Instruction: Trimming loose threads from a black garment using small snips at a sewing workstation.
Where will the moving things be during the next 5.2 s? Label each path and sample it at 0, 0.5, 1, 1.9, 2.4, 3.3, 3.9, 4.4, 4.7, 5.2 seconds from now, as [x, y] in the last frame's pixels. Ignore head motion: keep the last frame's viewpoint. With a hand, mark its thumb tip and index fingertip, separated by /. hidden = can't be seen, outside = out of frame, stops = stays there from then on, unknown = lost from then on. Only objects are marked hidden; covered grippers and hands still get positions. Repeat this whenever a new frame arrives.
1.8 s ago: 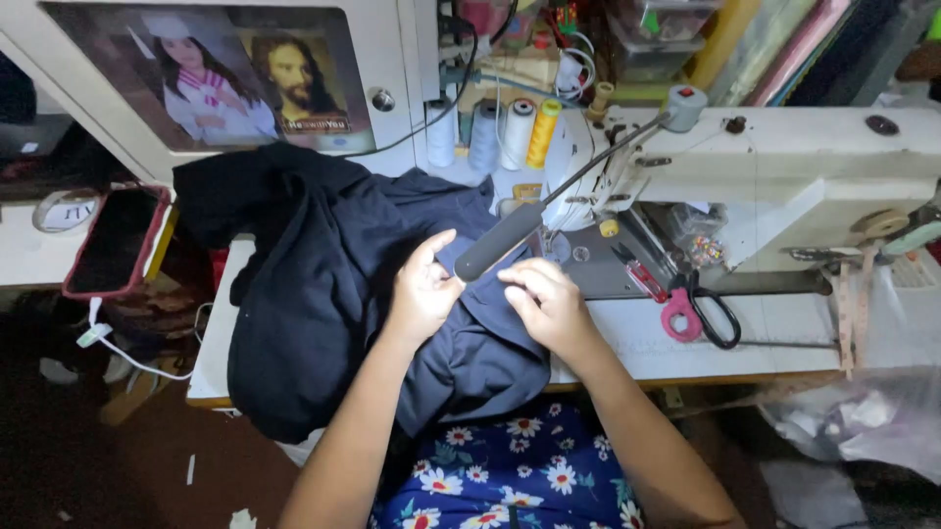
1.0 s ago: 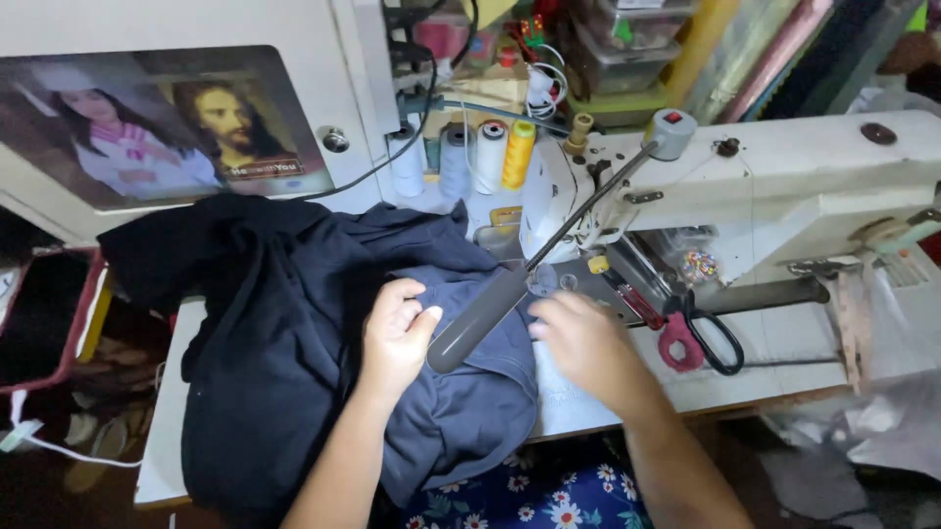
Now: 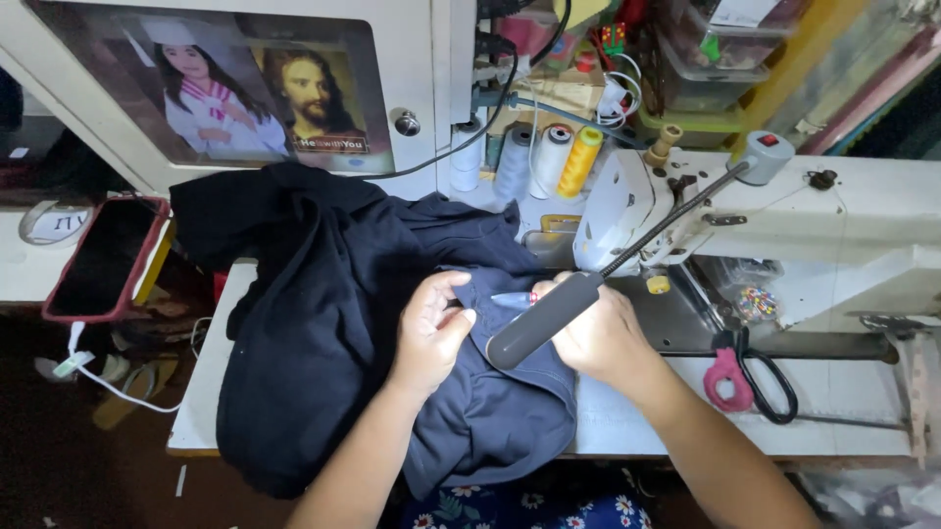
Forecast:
black garment: [375, 323] [384, 326] [384, 324] [379, 324] [380, 327] [377, 339] stops
red thread snips: [526, 298] [525, 307] [524, 312] [516, 312] [512, 311] [496, 309] [505, 280] [512, 255] [517, 239] [526, 257]
gray gooseneck lamp: [544, 319] [544, 319] [544, 319] [544, 319] [544, 319] [479, 248] [501, 247] [482, 208] [476, 194] [477, 205]
left hand: [472, 311]/[470, 276] [476, 314]/[480, 290] [500, 334]/[494, 292] [487, 325]/[488, 295] [475, 316]/[478, 299] [486, 318]/[476, 284] [483, 314]/[483, 293] [484, 316]/[482, 293] stops
right hand: [541, 307]/[536, 300] [530, 318]/[534, 303] [521, 320]/[530, 306] [514, 325]/[524, 311] [550, 339]/[526, 362] [477, 281]/[441, 220] [538, 316]/[513, 287] [490, 218]/[460, 177] [523, 200]/[460, 163] [517, 202]/[460, 172]

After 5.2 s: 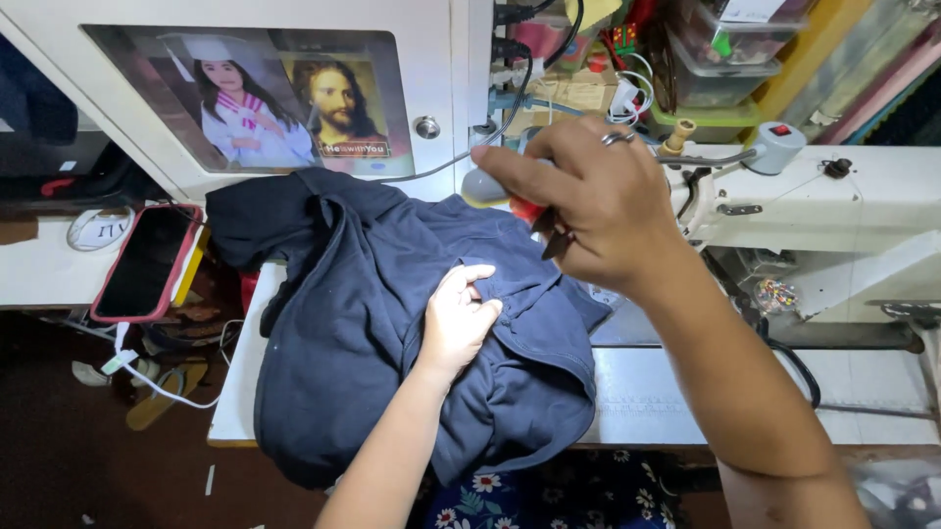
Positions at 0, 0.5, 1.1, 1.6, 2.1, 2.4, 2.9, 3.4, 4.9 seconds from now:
red thread snips: [540, 223] [535, 265] [532, 294] [520, 298] [517, 303] [517, 301] [522, 293] [513, 303] [509, 308]
gray gooseneck lamp: [493, 187] [518, 188] stops
left hand: [496, 304]/[495, 274] [490, 297]/[489, 266] [487, 304]/[480, 258] stops
right hand: [530, 178]/[479, 150] [574, 310]/[515, 298] [532, 297]/[534, 279] [520, 302]/[522, 295] [523, 305]/[522, 295] [525, 304]/[524, 294] [533, 299]/[531, 287] [521, 305]/[521, 294] [513, 311]/[511, 301]

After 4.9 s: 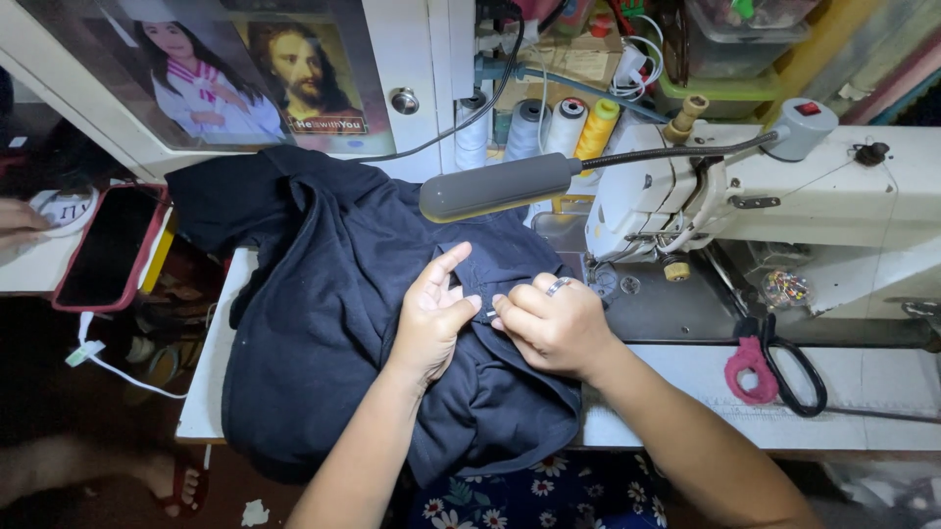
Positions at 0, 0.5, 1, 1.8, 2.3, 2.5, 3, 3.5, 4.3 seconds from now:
red thread snips: [494, 313] [497, 306] [515, 289] [511, 286] [506, 291] [503, 292] [523, 281] [541, 273] [522, 265]
left hand: [481, 303]/[469, 247] [479, 303]/[466, 245] [491, 315]/[479, 251] [490, 317]/[478, 273] [484, 314]/[483, 287] [479, 310]/[482, 287] [484, 312]/[486, 284] [475, 303]/[472, 279] [486, 317]/[487, 298]
right hand: [499, 316]/[497, 304] [510, 308]/[508, 296] [524, 285]/[527, 284] [521, 282]/[524, 282] [512, 289]/[514, 288] [509, 289]/[513, 290] [503, 293]/[504, 292] [519, 286]/[525, 247] [497, 274]/[499, 246]

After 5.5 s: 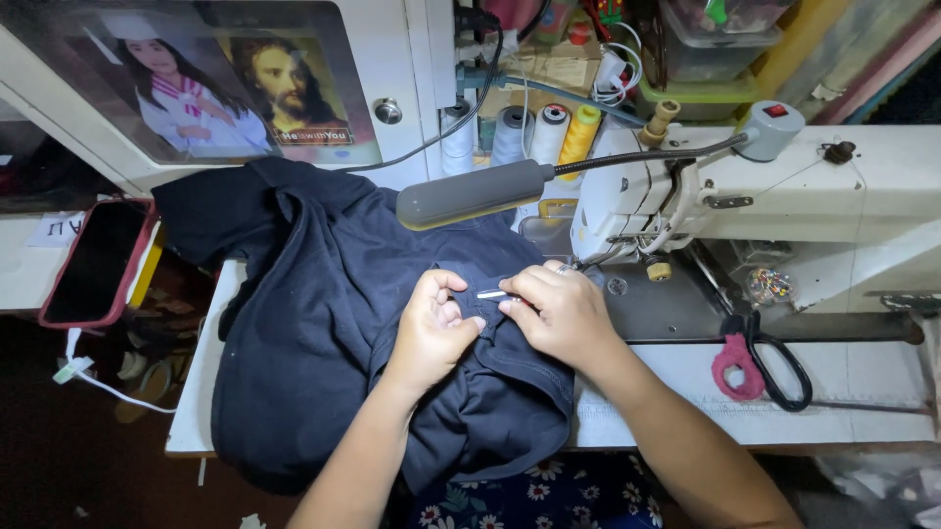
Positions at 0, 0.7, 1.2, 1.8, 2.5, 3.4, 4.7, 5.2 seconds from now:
black garment: [365, 320] [363, 320] [367, 324] [362, 342] [359, 347] [352, 358] [356, 311] [358, 307]
red thread snips: [498, 294] [495, 280] [608, 330] [643, 348] stops
left hand: [482, 324]/[463, 288] [477, 325]/[479, 298] [470, 320]/[462, 276] [461, 306]/[461, 273] [481, 337]/[499, 321] [434, 432]/[450, 434] [502, 290]/[509, 275] [512, 308]/[505, 289]
right hand: [503, 299]/[505, 293] [503, 287]/[504, 278] [611, 342]/[613, 323] [453, 366]/[473, 316] [513, 349]/[500, 339] [469, 449]/[464, 444] [543, 319]/[545, 327] [541, 323]/[532, 308]

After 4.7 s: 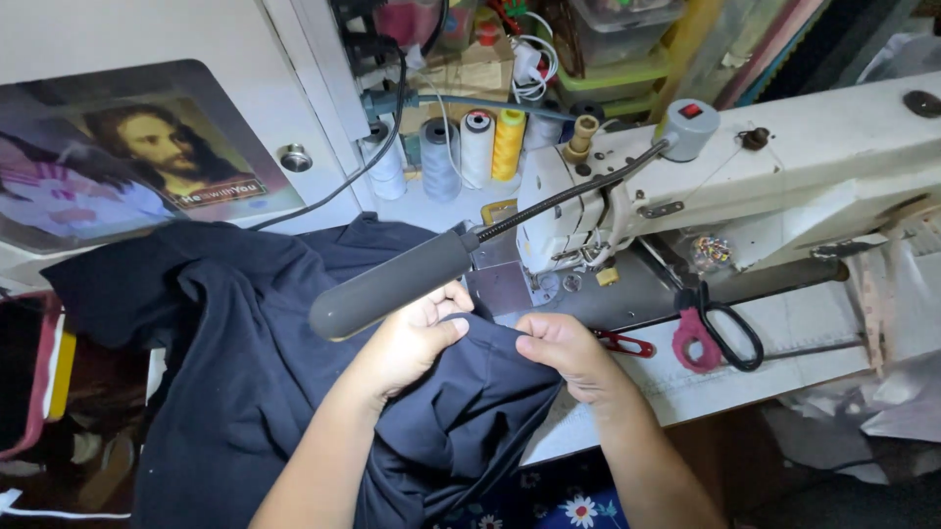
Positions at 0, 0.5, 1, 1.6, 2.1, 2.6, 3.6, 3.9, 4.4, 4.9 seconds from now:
black garment: [316, 382] [318, 381] [309, 388] [338, 372] [336, 374] [309, 397] stops
small sewing pin: hidden hidden hidden hidden hidden [735, 251] [518, 370] [515, 370] [511, 370] [503, 367]
left hand: [466, 325]/[470, 308] [480, 342]/[469, 325] [475, 347]/[469, 325] [490, 364]/[482, 348] [487, 363]/[483, 341] [490, 362]/[483, 347] [491, 364]/[485, 348] [490, 362]/[484, 348] [490, 362]/[484, 348] [484, 356]/[484, 350]
right hand: [513, 342]/[517, 349] [512, 354]/[500, 337] [527, 377]/[517, 369] [712, 292]/[708, 271] [721, 253]/[710, 250] [744, 255]/[740, 251] [529, 376]/[528, 371] [526, 376]/[522, 369] [521, 374]/[518, 367] [512, 370]/[513, 373]

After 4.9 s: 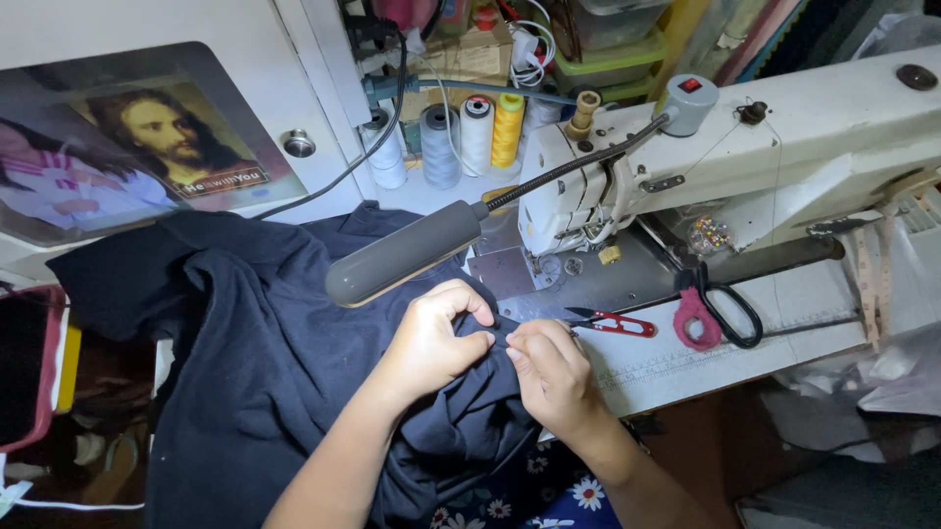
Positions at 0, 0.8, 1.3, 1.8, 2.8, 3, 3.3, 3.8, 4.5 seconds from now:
black garment: [319, 375] [318, 376] [321, 373] [322, 376] [334, 398] [332, 412] stops
left hand: [487, 333]/[487, 327] [495, 339]/[495, 314] [497, 345]/[492, 318] [498, 346]/[494, 320] [470, 375]/[482, 336] [430, 391]/[444, 392] [386, 435]/[402, 438] [521, 452]/[522, 454] [496, 482]/[504, 464]
right hand: [515, 345]/[516, 348] [523, 333]/[521, 334] [519, 343]/[518, 337] [514, 349]/[516, 343] [518, 367]/[525, 352] [563, 383]/[546, 373] [564, 393]/[543, 409] [564, 457]/[540, 444] [549, 462]/[531, 461]

